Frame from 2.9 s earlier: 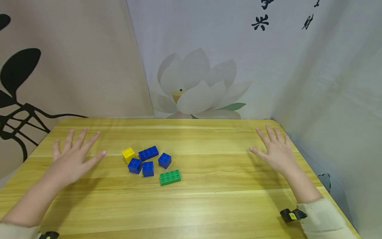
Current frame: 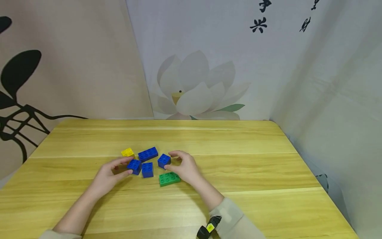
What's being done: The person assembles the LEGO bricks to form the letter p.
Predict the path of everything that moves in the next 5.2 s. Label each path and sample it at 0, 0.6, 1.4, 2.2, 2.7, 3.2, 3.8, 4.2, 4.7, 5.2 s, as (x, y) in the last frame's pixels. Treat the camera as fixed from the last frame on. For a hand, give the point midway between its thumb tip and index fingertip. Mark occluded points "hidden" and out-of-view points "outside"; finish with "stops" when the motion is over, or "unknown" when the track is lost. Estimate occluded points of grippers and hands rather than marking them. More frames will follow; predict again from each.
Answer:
blue square brick: (164, 161) (164, 160) (169, 159) (179, 167) (186, 173) (193, 177) (197, 184) (197, 187) (196, 191) (196, 192)
blue square brick: (135, 167) (134, 168) (135, 166) (147, 164) (162, 167) (174, 171) (185, 173) (190, 176) (194, 177) (197, 179)
left hand: (130, 164) (130, 165) (131, 164) (142, 163) (157, 166) (170, 170) (182, 173) (187, 175) (191, 177) (194, 178)
right hand: (163, 159) (162, 160) (167, 158) (176, 166) (185, 172) (192, 177) (196, 183) (196, 185) stops

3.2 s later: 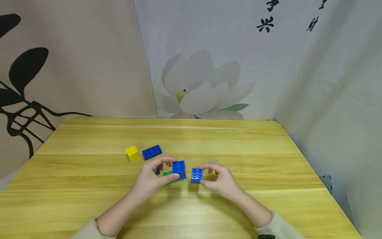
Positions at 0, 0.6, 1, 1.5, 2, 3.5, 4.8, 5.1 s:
blue square brick: (197, 175) (201, 182) (201, 185) (200, 189) stops
blue square brick: (179, 169) (189, 172) (195, 174) (198, 176) (201, 178) stops
left hand: (175, 168) (187, 171) (192, 173) (195, 175) (198, 176) (199, 179) (198, 178) (195, 174)
right hand: (196, 175) (200, 181) (199, 183) (200, 185) (200, 186) (199, 185) (199, 183) (201, 180)

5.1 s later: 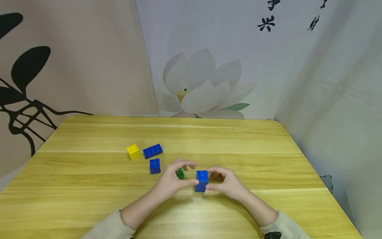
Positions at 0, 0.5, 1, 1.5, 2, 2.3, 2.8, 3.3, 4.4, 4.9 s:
green flat rectangular brick: (180, 174) (180, 174) (180, 174) (180, 174) (180, 174) (175, 174) (176, 174) (177, 175) (187, 171) (198, 171)
left hand: (195, 173) (181, 169) (168, 166) (165, 172) (165, 176) (166, 177) (167, 179) (168, 178) (178, 172) (188, 171)

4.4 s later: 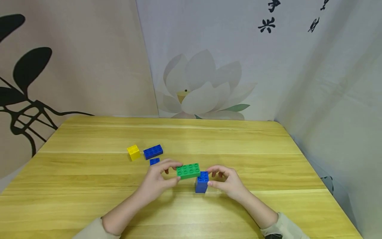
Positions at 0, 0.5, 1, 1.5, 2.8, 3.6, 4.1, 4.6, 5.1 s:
green flat rectangular brick: (188, 171) (198, 171) (206, 171) (208, 172) (209, 175) stops
left hand: (179, 172) (188, 171) (196, 171) (199, 172) (200, 175) (200, 176) (199, 175) (195, 174) (177, 170)
right hand: (204, 177) (204, 177) (203, 176) (203, 176) (203, 177) (202, 178) (203, 178) (205, 177) (211, 176)

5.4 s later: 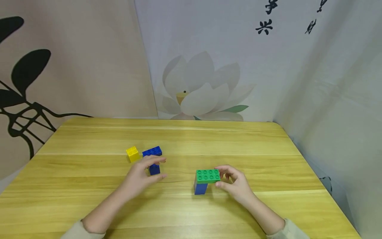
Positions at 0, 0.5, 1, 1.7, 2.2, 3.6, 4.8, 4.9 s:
blue square brick: (155, 169) (155, 169) (155, 169) (154, 167) (155, 165) (181, 174) (202, 170) (203, 169)
left hand: (163, 167) (152, 163) (149, 163) (149, 165) (151, 164) (176, 173) (198, 169) (199, 168)

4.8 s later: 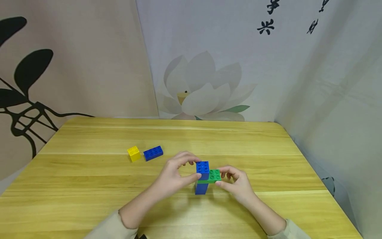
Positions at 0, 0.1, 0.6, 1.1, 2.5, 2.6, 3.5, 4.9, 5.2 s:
left hand: (199, 169) (200, 168) (201, 168) (201, 169) (201, 169) (200, 168) (164, 158) (129, 146) (128, 148)

